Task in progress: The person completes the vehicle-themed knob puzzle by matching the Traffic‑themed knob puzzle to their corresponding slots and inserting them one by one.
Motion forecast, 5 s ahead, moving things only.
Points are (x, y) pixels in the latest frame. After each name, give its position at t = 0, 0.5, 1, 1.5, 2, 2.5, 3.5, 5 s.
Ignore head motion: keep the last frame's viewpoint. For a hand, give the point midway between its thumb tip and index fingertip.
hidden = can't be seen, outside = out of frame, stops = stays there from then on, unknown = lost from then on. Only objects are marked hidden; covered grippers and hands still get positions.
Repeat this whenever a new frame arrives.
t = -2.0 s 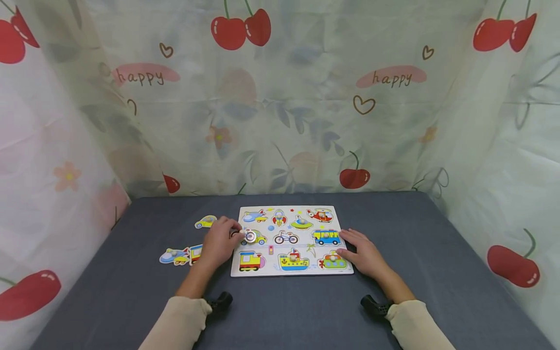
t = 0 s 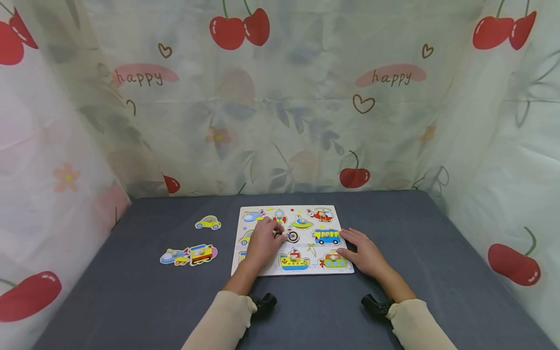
left hand: (285, 232) (286, 232) (285, 232) (282, 231) (269, 229) (253, 225) (230, 221) (213, 220)

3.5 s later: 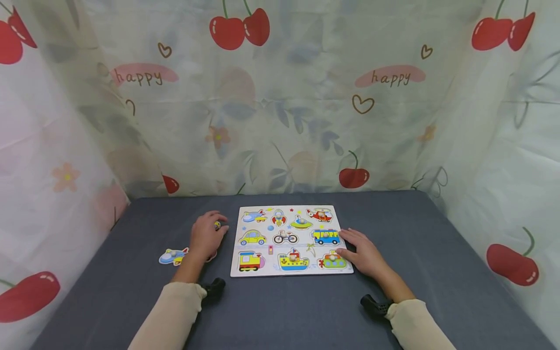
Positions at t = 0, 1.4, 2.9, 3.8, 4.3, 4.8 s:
yellow car puzzle piece: (214, 225) (209, 222) (214, 228) (231, 228) (241, 230) (249, 233)
left hand: (229, 221) (212, 220) (216, 225) (233, 224) (241, 221) (251, 224)

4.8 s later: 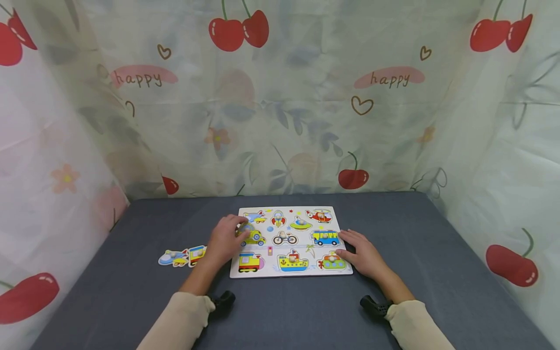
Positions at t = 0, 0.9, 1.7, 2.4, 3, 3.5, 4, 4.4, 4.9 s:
left hand: (250, 225) (254, 233) (255, 236) (245, 238) (223, 229) (216, 235) (210, 246) (206, 249) (206, 250)

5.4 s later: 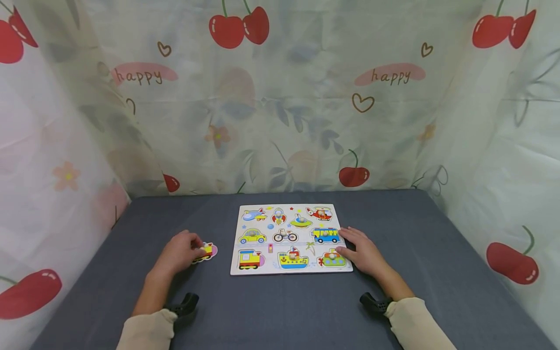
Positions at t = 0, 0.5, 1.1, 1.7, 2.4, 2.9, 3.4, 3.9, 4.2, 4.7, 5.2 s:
red and yellow train puzzle piece: (203, 252) (205, 250) (215, 245) (228, 246) (242, 250) (250, 255) stops
left hand: (207, 248) (210, 246) (219, 241) (232, 242) (245, 246) (253, 251) (254, 253) (253, 254) (253, 255) (252, 253) (240, 246)

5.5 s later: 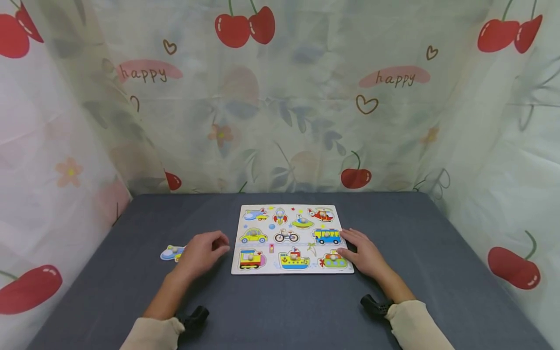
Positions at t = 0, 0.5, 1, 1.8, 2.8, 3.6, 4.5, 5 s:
blue airplane puzzle piece: (173, 253) (173, 253) (176, 253) (180, 253) (177, 254) (193, 237) (228, 215) (242, 213)
left hand: (232, 244) (215, 243) (203, 245) (190, 247) (180, 249) (195, 232) (228, 213) (241, 210)

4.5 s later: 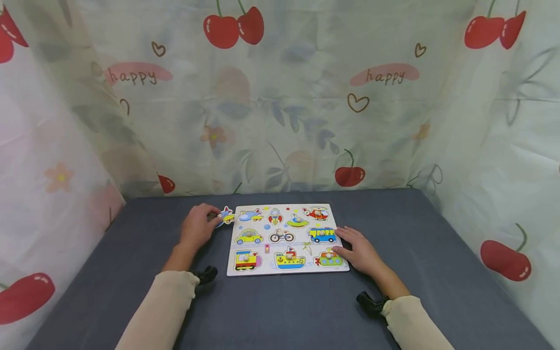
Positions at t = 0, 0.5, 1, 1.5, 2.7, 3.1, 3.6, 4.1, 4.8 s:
blue airplane puzzle piece: (221, 217) (236, 214) (245, 212) (250, 213) stops
left hand: (223, 215) (236, 212) (246, 209) (251, 210) (251, 210) (251, 210) (248, 211) (250, 211) (253, 213)

